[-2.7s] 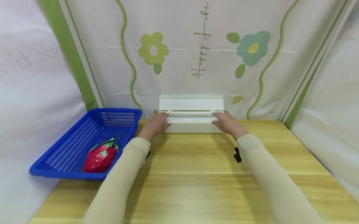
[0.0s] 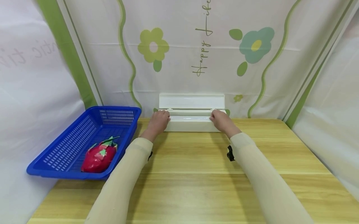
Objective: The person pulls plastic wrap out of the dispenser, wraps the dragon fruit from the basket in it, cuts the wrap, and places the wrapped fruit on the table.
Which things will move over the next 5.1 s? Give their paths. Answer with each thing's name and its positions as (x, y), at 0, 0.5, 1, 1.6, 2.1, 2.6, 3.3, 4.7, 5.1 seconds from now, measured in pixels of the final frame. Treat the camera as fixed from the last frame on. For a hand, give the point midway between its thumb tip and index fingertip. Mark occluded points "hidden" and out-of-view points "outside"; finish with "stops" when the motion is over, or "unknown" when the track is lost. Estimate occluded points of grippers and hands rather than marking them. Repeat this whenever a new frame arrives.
clear plastic wrap sheet: (191, 118) (191, 117) (191, 118) (191, 119) (191, 119) (191, 119) (191, 121) (192, 125) (192, 126)
left hand: (168, 118) (167, 118) (166, 120) (166, 120) (165, 121) (163, 121) (162, 124) (162, 130) (162, 133)
right hand: (212, 119) (212, 119) (212, 119) (214, 118) (215, 120) (216, 120) (219, 122) (223, 128) (224, 130)

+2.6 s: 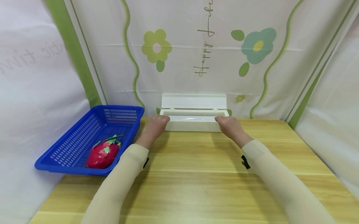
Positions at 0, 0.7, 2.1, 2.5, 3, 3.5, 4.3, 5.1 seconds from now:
clear plastic wrap sheet: (193, 119) (193, 120) (194, 124) (193, 125) (193, 127) (194, 128) (193, 130) (193, 132)
left hand: (165, 120) (164, 123) (164, 129) (164, 131) (163, 134) (161, 136) (158, 140) (154, 143)
right hand: (218, 120) (220, 122) (223, 127) (224, 130) (226, 133) (228, 136) (233, 140) (240, 144)

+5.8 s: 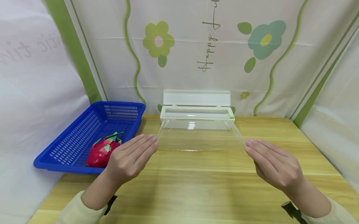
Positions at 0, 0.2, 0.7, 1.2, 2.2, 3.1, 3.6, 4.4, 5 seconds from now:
clear plastic wrap sheet: (199, 134) (199, 135) (199, 138) (198, 141) (198, 145) (198, 151) (198, 154) (196, 157) (196, 157)
left hand: (155, 146) (156, 147) (157, 151) (159, 154) (159, 163) (161, 176) (162, 181) (164, 187) (163, 189)
right hand: (252, 151) (251, 152) (248, 156) (246, 159) (243, 167) (237, 183) (234, 190) (230, 193) (227, 194)

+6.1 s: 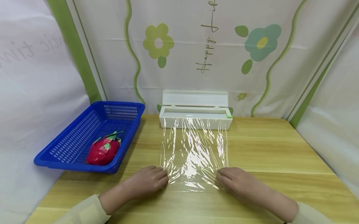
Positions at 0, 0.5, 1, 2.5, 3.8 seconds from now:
left hand: (164, 181) (164, 183) (164, 184) (143, 156) (108, 138)
right hand: (220, 185) (224, 177) (226, 175) stops

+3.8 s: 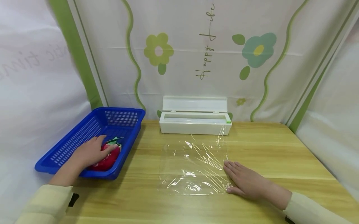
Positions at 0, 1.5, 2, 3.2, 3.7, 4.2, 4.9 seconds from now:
red dragon fruit with green leaves: (104, 156) (105, 156) (104, 157) (106, 148) (105, 138) (103, 134) (106, 128)
left hand: (109, 143) (109, 148) (109, 148) (110, 142) (112, 137) (111, 134) (114, 129)

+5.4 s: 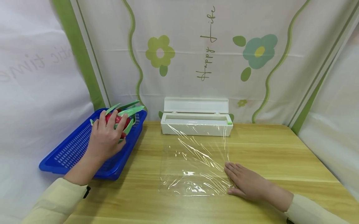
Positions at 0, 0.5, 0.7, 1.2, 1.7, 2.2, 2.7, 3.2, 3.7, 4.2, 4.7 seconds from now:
red dragon fruit with green leaves: (116, 124) (127, 124) (132, 124) (143, 128) (157, 131) (169, 136) (179, 138) (187, 140) (192, 143) (192, 145) (191, 146)
left hand: (123, 127) (134, 128) (139, 130) (151, 133) (164, 138) (177, 143) (188, 145) (197, 147) (202, 150) stops

